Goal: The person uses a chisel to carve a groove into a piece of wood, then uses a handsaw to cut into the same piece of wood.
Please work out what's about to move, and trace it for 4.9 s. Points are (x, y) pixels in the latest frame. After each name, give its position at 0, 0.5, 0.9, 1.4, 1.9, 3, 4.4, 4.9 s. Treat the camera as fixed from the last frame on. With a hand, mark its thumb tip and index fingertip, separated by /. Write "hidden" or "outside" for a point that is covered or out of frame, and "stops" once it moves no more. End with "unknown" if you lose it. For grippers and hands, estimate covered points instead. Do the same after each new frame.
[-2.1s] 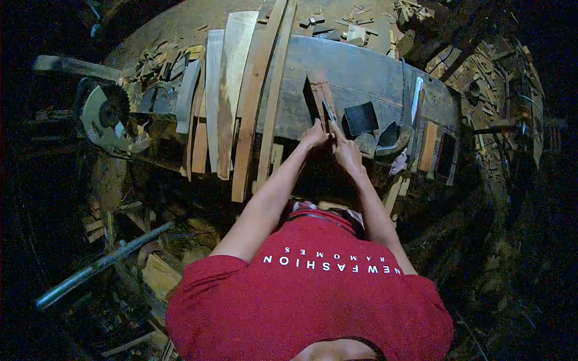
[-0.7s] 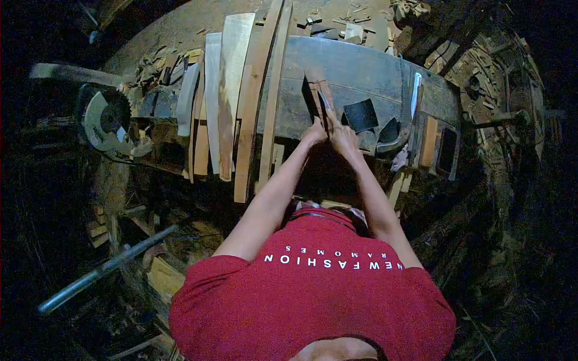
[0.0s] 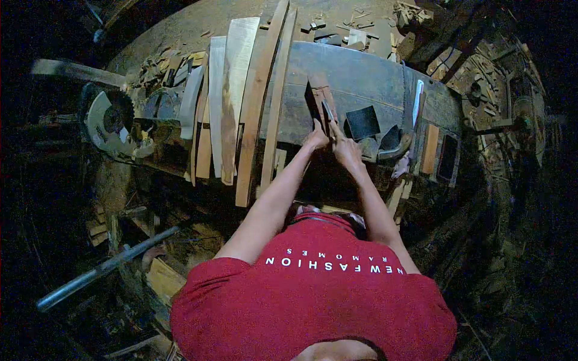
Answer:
metal chisel with wooden handle: (331, 120) (335, 128) (346, 141) (348, 141) (341, 147) (337, 137) (338, 138) (345, 144)
short reddish grooved wood block: (323, 99) (323, 102) (323, 101) (326, 107) (329, 114) stops
left hand: (330, 135)/(313, 115) (335, 139)/(312, 114) (333, 132)/(311, 109) (339, 134)/(324, 123) (337, 147)/(315, 121) (337, 150)/(323, 119) stops
right hand: (334, 137)/(332, 116) (335, 150)/(343, 125) (345, 158)/(352, 135) (349, 159)/(358, 137) (350, 171)/(350, 148) (343, 157)/(341, 136) (344, 154)/(340, 132) (351, 165)/(355, 142)

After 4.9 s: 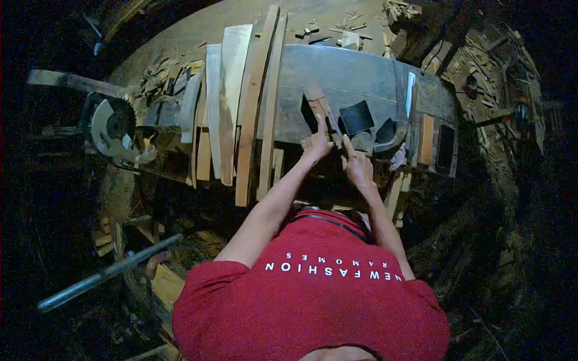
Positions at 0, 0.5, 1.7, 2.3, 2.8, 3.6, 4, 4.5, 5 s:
metal chisel with wooden handle: (339, 138) (333, 126) (342, 141) (338, 142) (336, 141) (330, 130) (328, 127) (334, 137) (339, 145)
left hand: (332, 144)/(317, 114) (333, 145)/(319, 118) (330, 146)/(312, 118) (331, 144)/(311, 126) (333, 143)/(317, 124) (331, 140)/(313, 122) (329, 141)/(312, 123) (330, 143)/(317, 127) (330, 144)/(312, 124)
right hand: (346, 158)/(348, 134) (339, 143)/(339, 123) (350, 165)/(349, 141) (349, 171)/(344, 148) (347, 169)/(342, 147) (337, 158)/(337, 134) (334, 150)/(333, 128) (342, 162)/(344, 137) (344, 168)/(348, 145)

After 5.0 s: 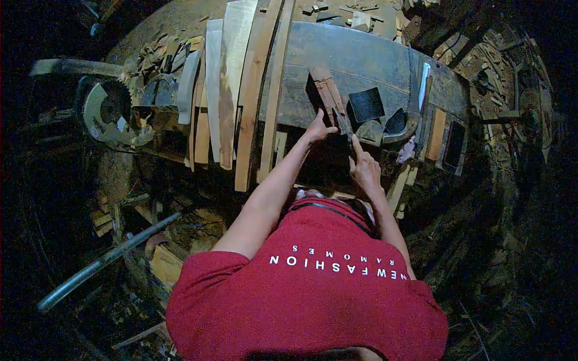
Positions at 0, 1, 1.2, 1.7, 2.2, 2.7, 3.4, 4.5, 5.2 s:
metal chisel with wooden handle: (348, 134) (343, 126) (339, 119) (340, 118) (341, 121) (343, 125) (338, 112) (344, 126) (339, 115)
right hand: (352, 159)/(357, 135) (347, 150)/(353, 127) (345, 140)/(350, 117) (344, 139)/(350, 117) (345, 142)/(350, 119) (347, 147)/(353, 126) (341, 131)/(346, 109) (348, 149)/(352, 128) (342, 135)/(347, 114)

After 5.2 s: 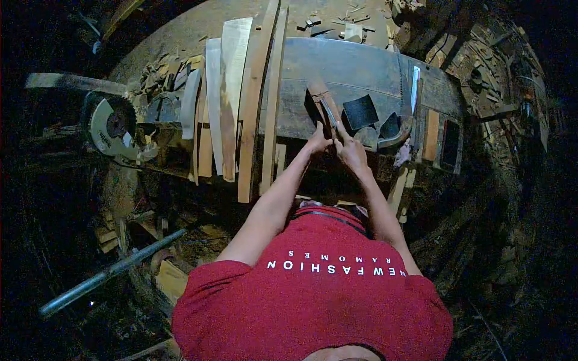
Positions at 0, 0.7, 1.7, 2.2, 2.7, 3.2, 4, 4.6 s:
metal chisel with wooden handle: (333, 123) (345, 142) (343, 142) (345, 142) (341, 137) (336, 128) (358, 154) (355, 140)
left hand: (333, 140)/(317, 115) (336, 142)/(315, 117) (333, 142)/(318, 109) (333, 143)/(318, 111) (332, 142)/(318, 111) (331, 142)/(318, 110) (339, 137)/(326, 108) (338, 143)/(332, 120)
right hand: (338, 142)/(340, 121) (349, 165)/(353, 144) (349, 167)/(352, 144) (348, 166)/(351, 144) (344, 159)/(347, 137) (340, 149)/(343, 127) (362, 175)/(370, 154) (361, 167)/(365, 146)

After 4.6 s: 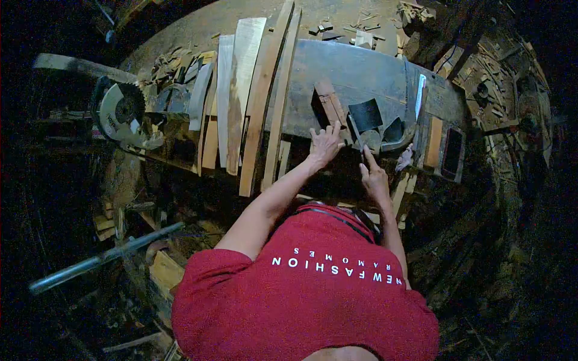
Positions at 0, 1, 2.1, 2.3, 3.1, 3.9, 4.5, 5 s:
metal chisel with wooden handle: (359, 140) (347, 129) (344, 124) (345, 126) (346, 127) (346, 128) (343, 123) (342, 124)
left hand: (342, 143)/(337, 121) (338, 121)/(319, 100) (337, 129)/(320, 101) (337, 125)/(319, 100) (337, 127)/(321, 98) (334, 128)/(317, 100) stops
right hand: (363, 167)/(367, 147) (352, 155)/(355, 132) (350, 146)/(351, 125) (352, 150)/(351, 130) (352, 152)/(352, 130) (350, 150)/(350, 129) (350, 146)/(349, 126) (348, 146)/(349, 124)

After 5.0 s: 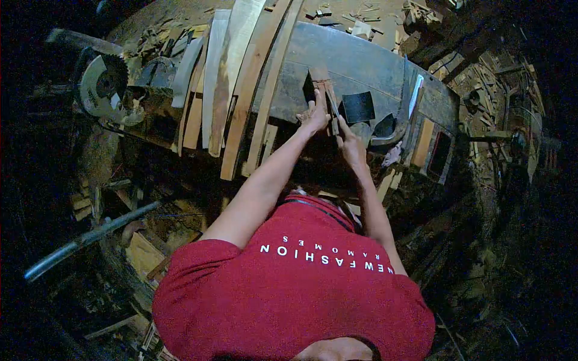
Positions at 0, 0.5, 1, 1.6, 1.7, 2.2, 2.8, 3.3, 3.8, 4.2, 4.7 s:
metal chisel with wooden handle: (336, 114) (342, 131) (338, 128) (334, 121) (332, 115) (332, 116) (335, 122) stops
right hand: (339, 137)/(342, 115) (343, 157)/(350, 133) (340, 159)/(344, 134) (337, 150)/(341, 125) (334, 144)/(340, 119) (334, 143)/(339, 120) (337, 153)/(341, 127) (340, 158)/(343, 133) stops

